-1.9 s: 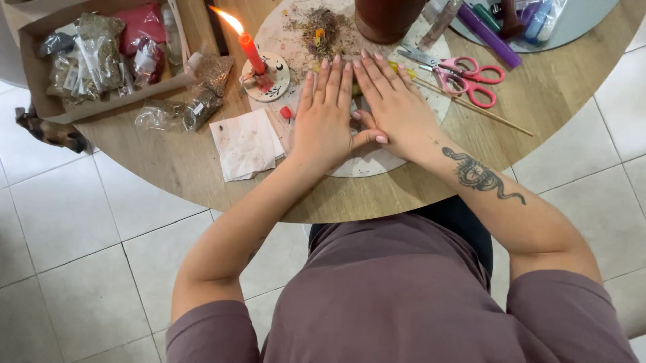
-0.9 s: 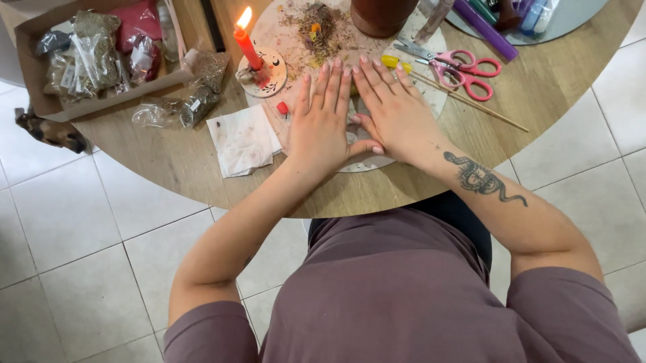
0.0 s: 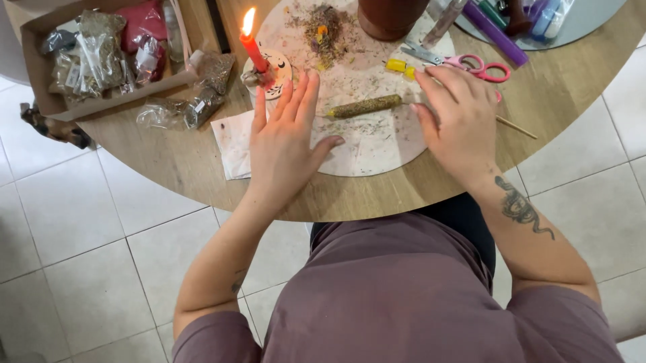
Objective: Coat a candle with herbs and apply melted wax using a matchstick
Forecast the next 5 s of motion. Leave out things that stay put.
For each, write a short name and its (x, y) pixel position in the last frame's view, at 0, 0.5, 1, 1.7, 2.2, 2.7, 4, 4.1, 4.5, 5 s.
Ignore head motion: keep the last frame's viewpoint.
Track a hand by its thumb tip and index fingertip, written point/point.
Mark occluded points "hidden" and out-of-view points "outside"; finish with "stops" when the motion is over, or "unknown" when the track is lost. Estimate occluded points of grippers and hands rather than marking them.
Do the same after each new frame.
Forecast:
yellow herb-coated candle: (365, 106) (362, 106) (362, 104) (357, 106) (358, 106) (373, 79) (377, 91) (376, 92) (377, 104) (367, 114)
brown clay pot: (391, 16) (391, 16) (391, 16) (391, 16) (391, 16) (391, 16) (391, 16) (391, 16) (391, 16) outside
left hand: (343, 137)/(315, 77) (346, 118)/(342, 95) (355, 111)/(350, 100) (360, 124)/(350, 94) (343, 114)/(335, 106) (378, 78)/(386, 51) (374, 98)/(380, 75) (375, 100)/(379, 74) (339, 83)/(327, 34) (429, 12)/outside
right hand: (416, 103)/(419, 76) (387, 103)/(382, 89) (383, 101)/(381, 91) (384, 105)/(382, 91) (387, 104)/(384, 92) (380, 116)/(388, 98) (371, 143)/(379, 132) (370, 141)/(378, 129) (405, 104)/(405, 91) outside

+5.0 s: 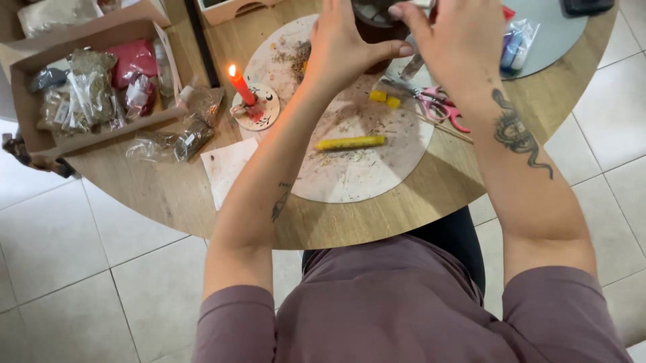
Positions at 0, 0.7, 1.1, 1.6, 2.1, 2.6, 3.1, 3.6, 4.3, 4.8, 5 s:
brown clay pot: (382, 22) (400, 57) (399, 60) (410, 59) (425, 42) (388, 15) (365, 51) stops
small metal spoon: hidden (399, 75) (403, 76) (418, 75) (411, 72) outside (408, 9) (368, 103) (336, 122) stops
left hand: (408, 49)/outside (395, 81)/(383, 15) (396, 88)/(386, 25) (402, 89)/(406, 22) (411, 90)/(414, 5) (406, 46)/outside (337, 106)/(337, 80) (322, 159)/(316, 138) (315, 149)/(313, 135) stops
right hand: (397, 4)/outside (402, 80)/(391, 74) (410, 91)/(396, 84) (429, 77)/(428, 82) (431, 72)/(419, 69) (452, 2)/(442, 12) (455, 9)/(442, 14) (400, 100)/(390, 102) (354, 119)/(344, 109) (356, 119)/(343, 116) (359, 120)/(345, 120)

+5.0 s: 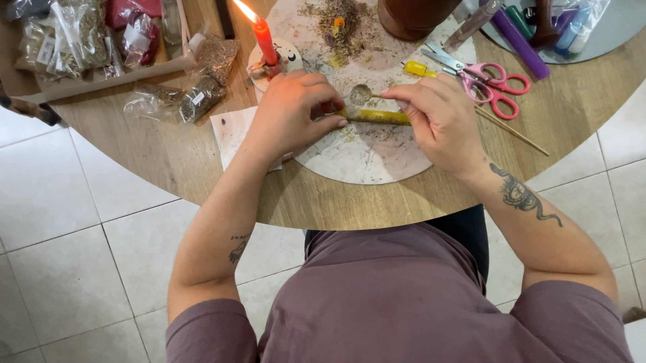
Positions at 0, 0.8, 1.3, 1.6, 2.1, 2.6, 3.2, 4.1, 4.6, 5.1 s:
small metal spoon: (373, 96) (395, 97) (398, 103) (408, 101) (416, 105) (419, 106) (428, 108) (434, 104) (400, 102) (377, 99)
right hand: (400, 96)/(384, 95) (422, 101)/(407, 94) (428, 105)/(412, 104) (434, 106)/(419, 97) (442, 109)/(428, 97) (446, 111)/(434, 106) (456, 115)/(443, 111) (462, 112)/(452, 97) (431, 108)/(416, 103) (413, 103)/(390, 91)

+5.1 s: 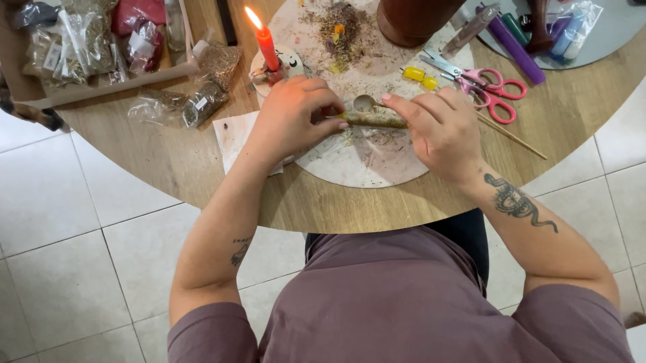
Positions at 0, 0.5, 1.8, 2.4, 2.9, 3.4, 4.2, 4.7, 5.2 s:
yellow herb-coated candle: (376, 120) (372, 120) (377, 122) (375, 122) (378, 122) (376, 122) (376, 122) (366, 122) (360, 122)
small metal spoon: (376, 104) (363, 104) hidden hidden hidden hidden hidden hidden hidden
wooden skewer with yellow wax tip: (495, 125) (495, 125) (495, 125) (487, 116) (507, 119) (484, 93) (377, 43) (383, 103) (370, 127)
small yellow candle stub: (414, 74) (414, 74) (414, 74) (414, 74) (426, 87) (404, 100) stops
left hand: (344, 125)/(339, 112) (343, 124)/(340, 112) (343, 128)/(337, 117) (343, 130)/(339, 113) (343, 129)/(341, 110) (338, 128)/(340, 115) (340, 128)/(343, 109) (337, 129)/(345, 89) (341, 129)/(361, 82)
right hand: (411, 108)/(388, 96) (407, 109)/(376, 102) outside/(525, 0) (508, 125)/(509, 126) (521, 136)/(519, 130) (496, 107)/(489, 104) (389, 73)/(388, 69) (383, 127)/(385, 113) (362, 147)/(366, 130)

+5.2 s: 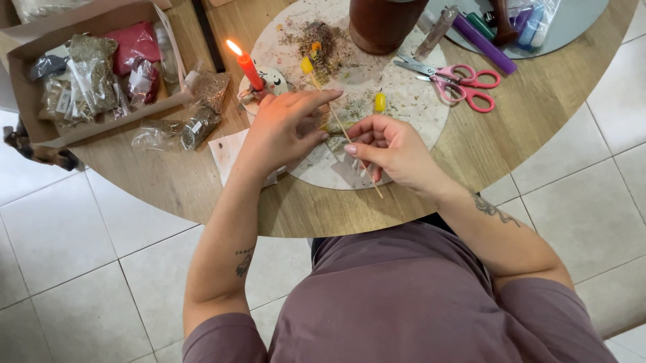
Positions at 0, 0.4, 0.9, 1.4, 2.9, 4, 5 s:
yellow herb-coated candle: (341, 127) (358, 126) (358, 127) (358, 127) (357, 127) (359, 127) (352, 129)
wooden skewer with yellow wax tip: (343, 129) (331, 137) (328, 137) (326, 136) (325, 137) (324, 135) (305, 73)
light pink scissors: (438, 77) (438, 77) (438, 78) (389, 72) (403, 59) (414, 87) (414, 87)
left hand: (326, 136)/(337, 91) (323, 136)/(337, 97) (321, 133)/(335, 102) (318, 133)/(336, 102) (317, 133)/(336, 103) (320, 130)/(338, 88) (324, 138)/(323, 115)
right hand: (347, 150)/(349, 135) (349, 166)/(353, 142) (461, 85)/(454, 72) (405, 85)/(393, 65) (416, 63)/(411, 58) (316, 165)/(318, 170) (351, 79)/(341, 77)

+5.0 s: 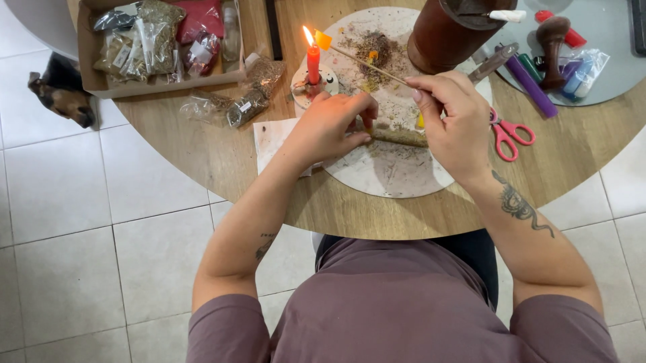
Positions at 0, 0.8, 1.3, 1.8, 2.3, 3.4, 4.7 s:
wooden skewer with yellow wax tip: (382, 72) (418, 87) (514, 132) (505, 149) (506, 149) (508, 146) (509, 141)
left hand: (368, 139)/(374, 117) (367, 142)/(370, 126) stops
right hand: (417, 87)/(409, 83) (450, 106)/(448, 100) (550, 147)/(540, 142) (556, 155)/(539, 151) (553, 150)/(537, 151) (565, 148)/(539, 145) (558, 141)/(541, 141)

